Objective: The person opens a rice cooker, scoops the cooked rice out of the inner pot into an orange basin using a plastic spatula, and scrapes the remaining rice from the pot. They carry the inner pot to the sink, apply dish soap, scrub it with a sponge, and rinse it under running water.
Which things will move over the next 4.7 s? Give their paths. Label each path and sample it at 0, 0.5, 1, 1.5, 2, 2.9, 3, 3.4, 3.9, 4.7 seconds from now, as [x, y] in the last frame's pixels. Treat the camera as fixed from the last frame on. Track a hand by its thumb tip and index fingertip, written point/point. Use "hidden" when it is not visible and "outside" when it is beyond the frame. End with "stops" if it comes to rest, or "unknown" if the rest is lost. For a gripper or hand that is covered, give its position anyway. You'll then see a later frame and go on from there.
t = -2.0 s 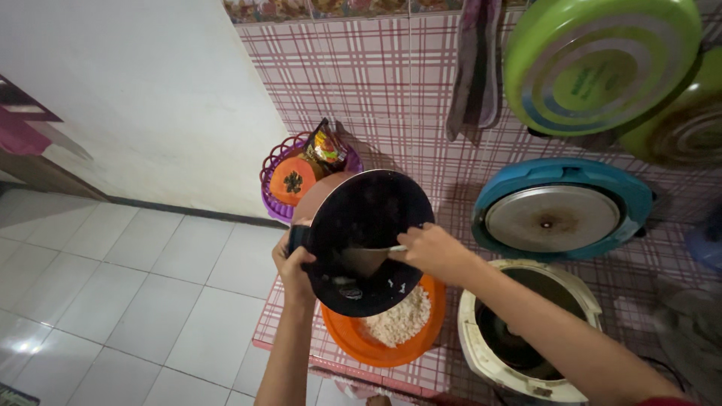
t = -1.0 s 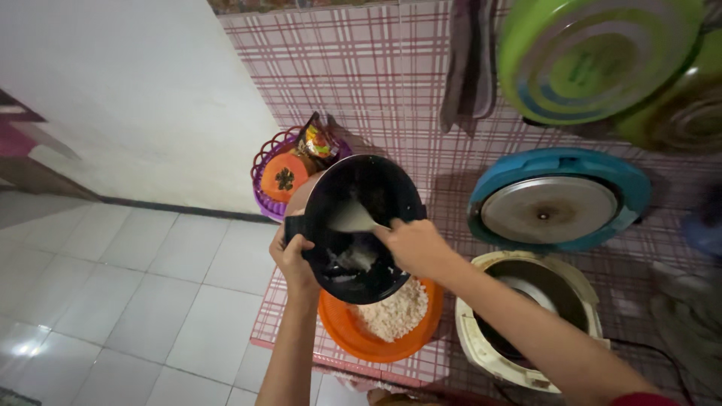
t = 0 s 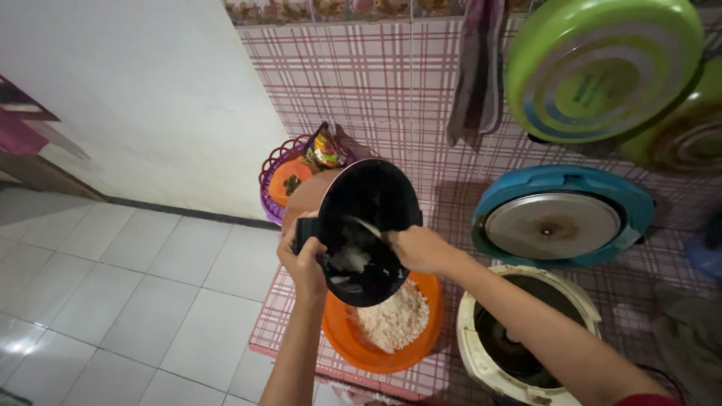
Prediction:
copper-colored inner pot with black interior: [355, 230] [352, 229] [357, 233] [356, 237] [350, 237] [336, 231] [339, 229] [342, 226] [333, 231] [340, 230]
white plastic rice spatula: [367, 228] [372, 206] [382, 217] [369, 266] [381, 252] [383, 251] [363, 244] [345, 259] [394, 267] [335, 240]
left hand: [318, 241]/[319, 216] [320, 240]/[321, 217] [333, 253]/[331, 233] [353, 272]/[355, 255] [356, 270]/[356, 256] [335, 257]/[335, 239] [334, 258]/[335, 239] [325, 258]/[323, 237] [318, 255]/[317, 235] [289, 259]/[289, 236]
right hand: [398, 249]/[388, 237] [417, 231]/[394, 211] [412, 234]/[410, 228] [399, 275]/[398, 268] [410, 277]/[419, 270] [415, 268]/[416, 263] [404, 262]/[398, 254] [367, 268]/[355, 262] [427, 266]/[411, 264] [367, 252]/[364, 250]

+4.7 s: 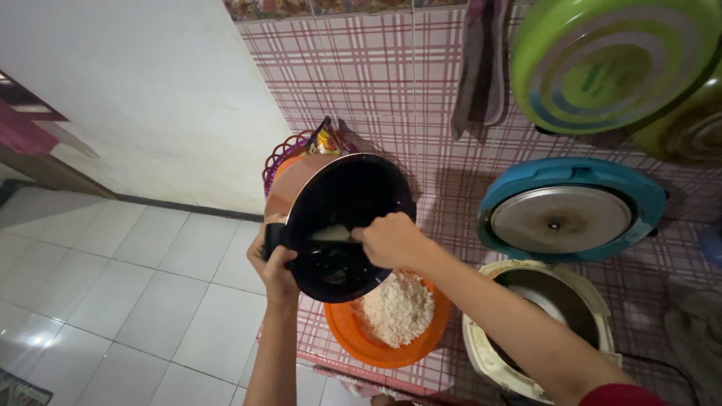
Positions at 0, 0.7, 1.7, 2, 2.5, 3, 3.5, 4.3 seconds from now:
copper-colored inner pot with black interior: [341, 226] [341, 225] [333, 227] [334, 228] [333, 232] [326, 238] [324, 237] [331, 236]
white plastic rice spatula: [336, 235] [360, 224] [355, 231] [369, 253] [367, 223] [385, 255] [388, 252] [351, 273]
left hand: [290, 254]/[290, 231] [303, 251]/[304, 227] [330, 248]/[329, 228] [327, 250]/[327, 230] [333, 245]/[332, 228] [325, 244]/[322, 228] [289, 252]/[285, 233] [267, 261]/[270, 232]
right hand: [369, 247]/[366, 245] [387, 238]/[384, 232] [387, 259]/[383, 245] [395, 267]/[400, 262] [399, 243]/[395, 235] [407, 282]/[412, 280] [427, 259]/[410, 252] [384, 268]/[367, 269]

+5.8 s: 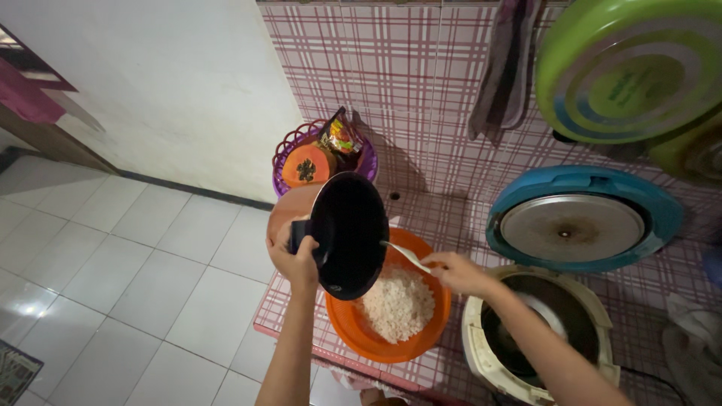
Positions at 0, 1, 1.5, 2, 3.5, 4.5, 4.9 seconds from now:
copper-colored inner pot with black interior: [332, 233] [329, 223] [330, 223] [326, 226] [349, 229] [330, 209] [324, 219]
white plastic rice spatula: [408, 255] [412, 246] [385, 219] [412, 278] [342, 272] [423, 293] [408, 244]
right hand: [436, 272]/[424, 264] [430, 263]/[421, 252] [419, 254]/[408, 234] [426, 292]/[426, 287] [395, 283]/[371, 277] [444, 318]/[435, 300] [427, 275]/[418, 256]

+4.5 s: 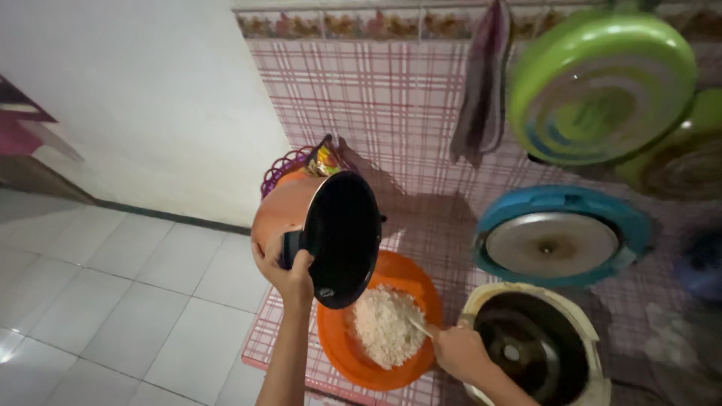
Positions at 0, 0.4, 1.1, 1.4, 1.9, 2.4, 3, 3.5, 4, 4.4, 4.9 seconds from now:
copper-colored inner pot with black interior: [319, 236] [314, 246] [328, 265] [328, 267] [311, 274] [285, 273] [286, 271] [284, 269] [333, 292] [453, 343] outside
white plastic rice spatula: [414, 317] [397, 267] [352, 233] [369, 260] [412, 299] [397, 315] [378, 337] [403, 311] hidden hidden hidden
left hand: [306, 255]/[300, 240] [303, 261]/[293, 243] [313, 261]/[307, 243] [314, 260]/[310, 247] [299, 266]/[288, 254] [271, 266]/[265, 252] [270, 265]/[268, 251] [258, 270]/[259, 253] [268, 283]/[273, 279] [376, 305]/[388, 293] outside
right hand: [436, 342]/[426, 323] [418, 299]/[408, 280] [379, 256]/[372, 241] [397, 296]/[393, 288] [436, 328]/[436, 319] [413, 336]/[408, 327] [392, 366]/[390, 349] [398, 345]/[403, 325] [419, 291]/[412, 291] [564, 372]/[555, 372] outside

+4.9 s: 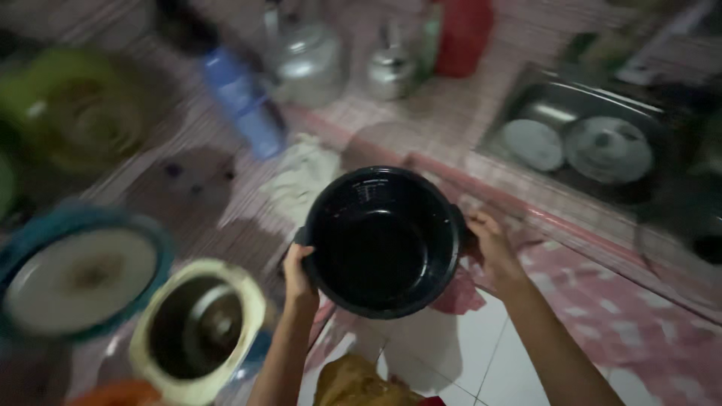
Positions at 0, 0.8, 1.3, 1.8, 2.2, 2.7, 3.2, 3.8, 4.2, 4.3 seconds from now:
copper-colored inner pot with black interior: [381, 241] [674, 193] [660, 170] [675, 171] [695, 167] outside outside outside outside outside
left hand: [305, 246]/[314, 241] [618, 177]/[602, 179] [605, 175]/[597, 182] [630, 172]/[621, 177] [643, 176]/[639, 183] [690, 192]/[679, 195] [701, 196]/[696, 200] outside [690, 209]/[684, 210] [688, 210]/[683, 210]
right hand: [469, 221]/[462, 219] outside outside outside outside outside [654, 174]/[646, 173] [696, 147]/[694, 154] outside/[709, 156] [716, 150]/[702, 144]

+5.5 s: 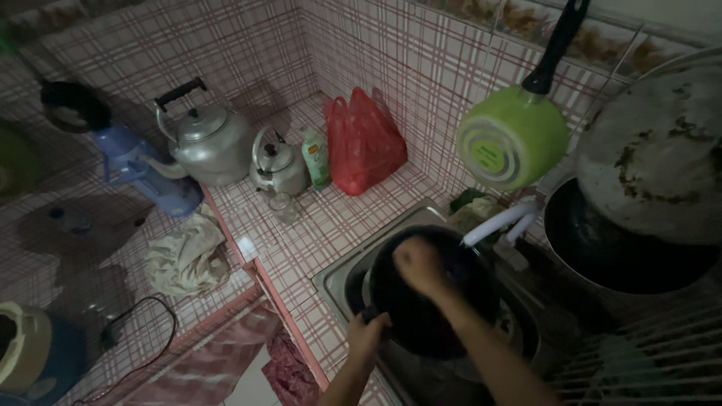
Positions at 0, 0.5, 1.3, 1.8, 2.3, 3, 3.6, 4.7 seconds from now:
copper-colored inner pot with black interior: [433, 292] [428, 288] [420, 292] [456, 292] [467, 296] [470, 303] [468, 303] [448, 280]
left hand: [386, 316]/[384, 317] [392, 309]/[379, 299] [462, 289]/[463, 275] [412, 278]/[408, 258] [436, 284]/[443, 255] [471, 270]/[479, 259] [473, 260]/[478, 247] [422, 282]/[396, 274]
right hand: [394, 253]/[396, 255] [380, 267]/[383, 268] [450, 299]/[458, 282] [505, 284]/[488, 282] [517, 310]/[518, 301] [528, 303]/[516, 306] [527, 309]/[514, 308] [406, 318]/[404, 315]

